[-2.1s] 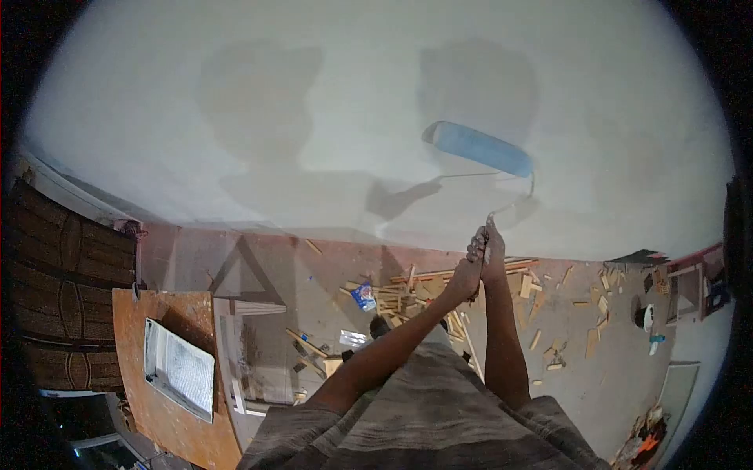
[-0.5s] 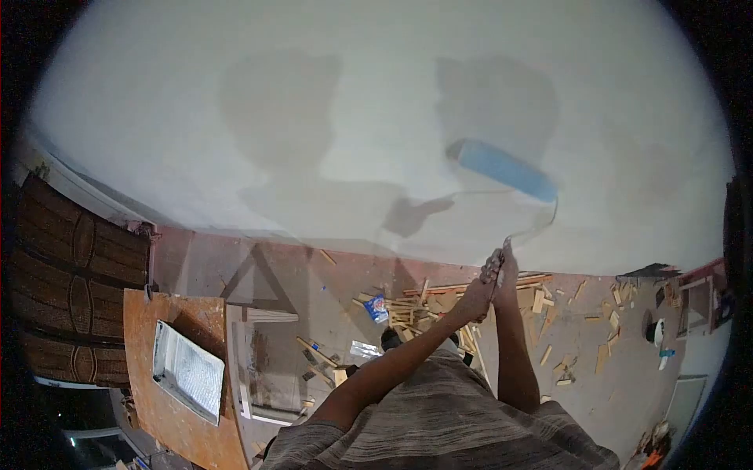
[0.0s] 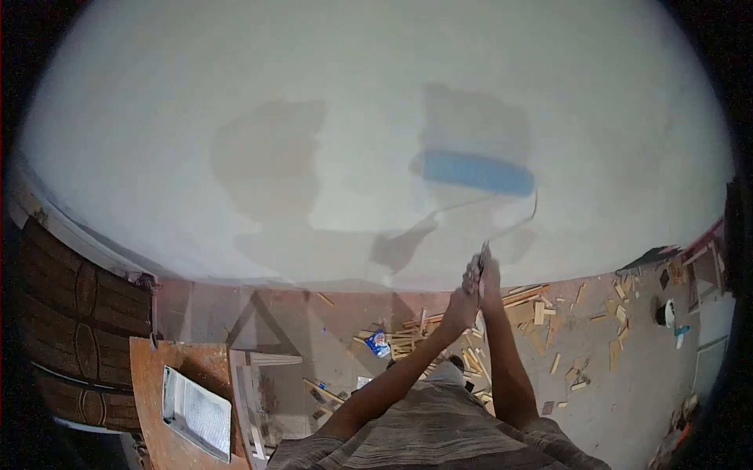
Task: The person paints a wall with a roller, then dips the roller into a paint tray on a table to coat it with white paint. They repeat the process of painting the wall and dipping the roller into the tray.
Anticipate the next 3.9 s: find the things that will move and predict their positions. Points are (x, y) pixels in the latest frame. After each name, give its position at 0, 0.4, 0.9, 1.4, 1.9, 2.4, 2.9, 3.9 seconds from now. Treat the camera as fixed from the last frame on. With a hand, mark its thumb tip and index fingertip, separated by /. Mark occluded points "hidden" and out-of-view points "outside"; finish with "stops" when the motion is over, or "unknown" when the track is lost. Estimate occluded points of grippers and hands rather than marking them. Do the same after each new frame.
blue paint roller: (478, 174) (481, 160) (462, 50) (445, 244) (405, 180) (397, 194) (441, 160) (451, 179)
left hand: (475, 295)/(473, 286) (496, 274)/(493, 266) (497, 200)/(504, 226) (454, 312)/(449, 307) (432, 297)/(421, 271) (409, 304)/(404, 282) (442, 289)/(438, 264) (470, 290)/(461, 277)
right hand: (489, 244)/(481, 271) (502, 232)/(495, 261) (505, 150)/(503, 188) (452, 276)/(448, 292) (428, 246)/(427, 272) (413, 256)/(409, 279) (454, 235)/(443, 264) (470, 246)/(465, 273)

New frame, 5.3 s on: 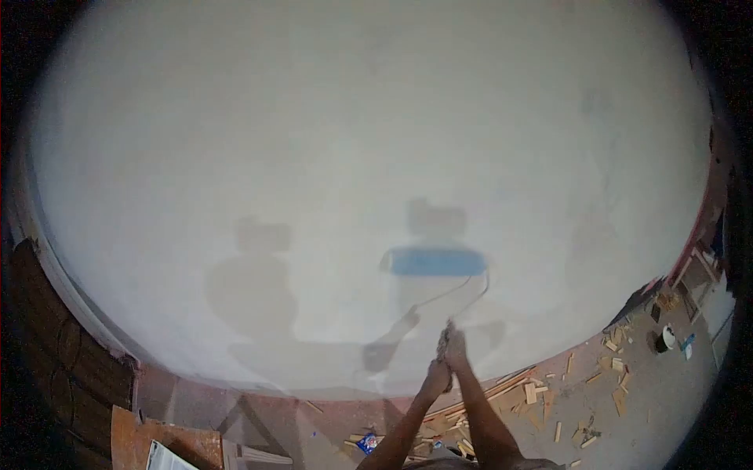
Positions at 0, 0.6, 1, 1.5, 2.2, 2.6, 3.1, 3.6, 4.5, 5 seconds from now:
blue paint roller: (437, 263) (473, 166) (449, 295) (427, 307) (228, 409) (163, 432) (122, 459) outside outside outside
left hand: (450, 356)/(449, 365) (486, 297)/(475, 287) (476, 372)/(464, 368) (456, 390)/(455, 401) outside outside outside outside outside outside
right hand: (450, 322)/(446, 339) (489, 247)/(484, 269) (470, 342)/(470, 362) (453, 365)/(451, 385) outside outside outside outside outside outside

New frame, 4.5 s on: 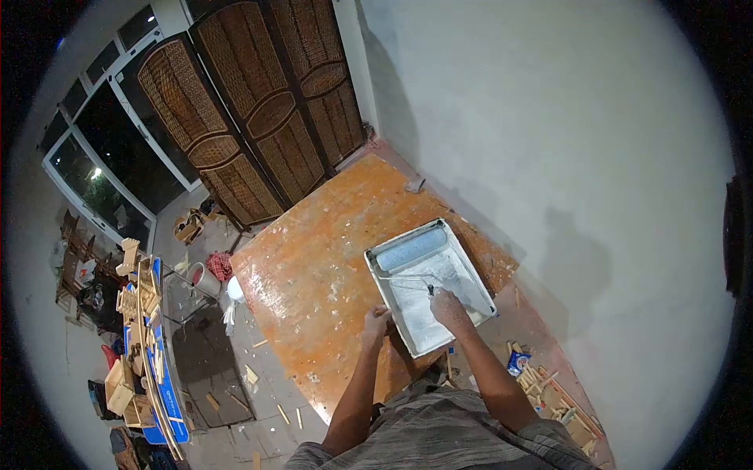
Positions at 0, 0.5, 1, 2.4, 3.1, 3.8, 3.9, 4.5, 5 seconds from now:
blue paint roller: (411, 249) (428, 281) (436, 272) (409, 252) (409, 255) (427, 288) (435, 304) (423, 280) (423, 282)
left hand: (390, 311)/(389, 308) (385, 310)/(387, 311) (388, 309)/(385, 303) (390, 307)/(376, 285) (390, 307)/(378, 287) (386, 308)/(378, 300) (387, 313)/(383, 306) (394, 318)/(384, 309) (390, 318)/(385, 315)
right hand: (431, 300)/(436, 297) (460, 341)/(464, 337) (473, 354)/(477, 344) (443, 292)/(446, 297) (446, 294)/(450, 296) (474, 342)/(472, 335) (483, 359)/(483, 354) (468, 343)/(468, 335) (471, 340)/(470, 333)

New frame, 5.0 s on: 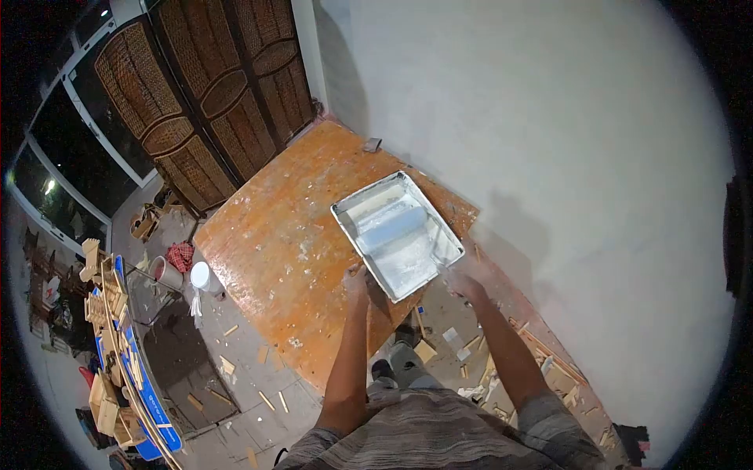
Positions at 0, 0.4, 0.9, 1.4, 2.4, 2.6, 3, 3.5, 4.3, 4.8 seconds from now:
blue paint roller: (392, 229) (415, 260) (393, 230) (395, 227) (629, 203) (690, 168) hidden hidden hidden hidden
left hand: (365, 266)/(359, 265) (364, 268)/(361, 267) (372, 275)/(367, 272) (370, 287)/(368, 286) (535, 280)/(535, 285) (597, 250)/(597, 252) (674, 173)/(671, 174) (701, 134)/(706, 123) unknown
right hand: (447, 280)/(444, 274) (468, 314)/(460, 301) (439, 287)/(438, 278) (430, 277)/(431, 293) (597, 274)/(593, 278) (670, 232)/(665, 236) unknown

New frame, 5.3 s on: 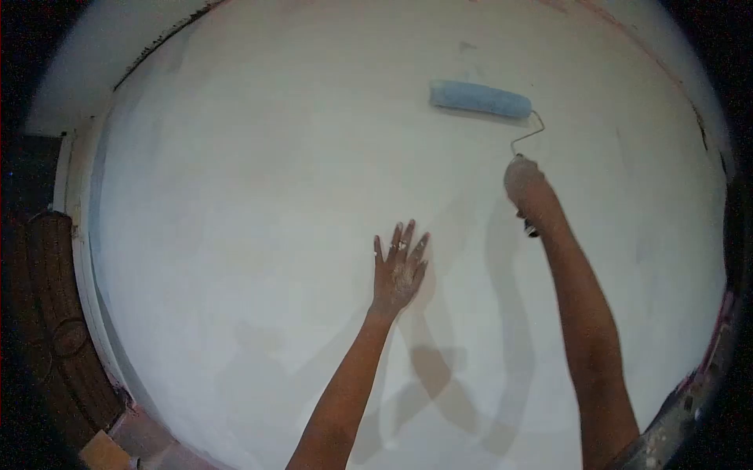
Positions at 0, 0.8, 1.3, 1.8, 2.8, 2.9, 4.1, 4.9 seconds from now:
blue paint roller: (480, 100) (486, 44) (515, 67) (493, 51) (485, 54) (481, 37) (460, 60) (462, 42)
right hand: (513, 182)/(516, 175) (515, 110)/(514, 103) (535, 129)/(538, 131) (501, 114)/(502, 113) (522, 127)/(524, 120) (513, 101)/(516, 98) (516, 122)/(521, 118) (515, 107)/(525, 97)

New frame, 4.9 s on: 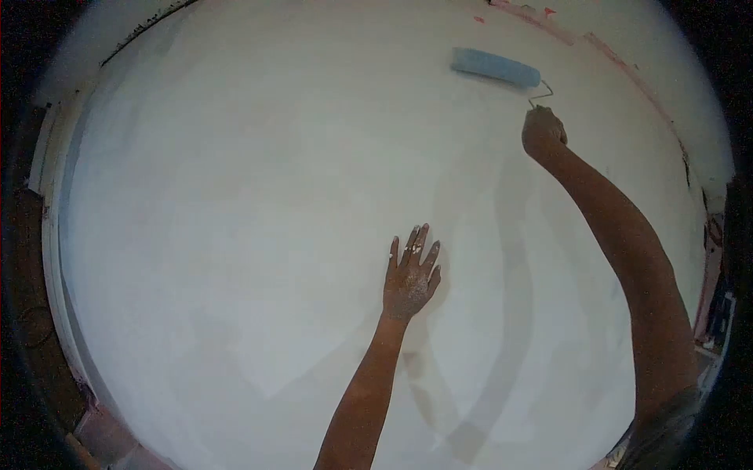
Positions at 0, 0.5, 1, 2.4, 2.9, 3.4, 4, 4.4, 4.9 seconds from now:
blue paint roller: (497, 68) (510, 123) (523, 114) (532, 152) (514, 68) (514, 98) (518, 125) (501, 66) (544, 263)
right hand: (535, 136)/(543, 128) (569, 191)/(569, 186) (581, 182)/(581, 174) (584, 245)/(585, 238) (542, 142)/(548, 137) (548, 184)/(551, 179) (568, 210)/(570, 203) (543, 135)/(544, 132) (559, 359)/(562, 349)

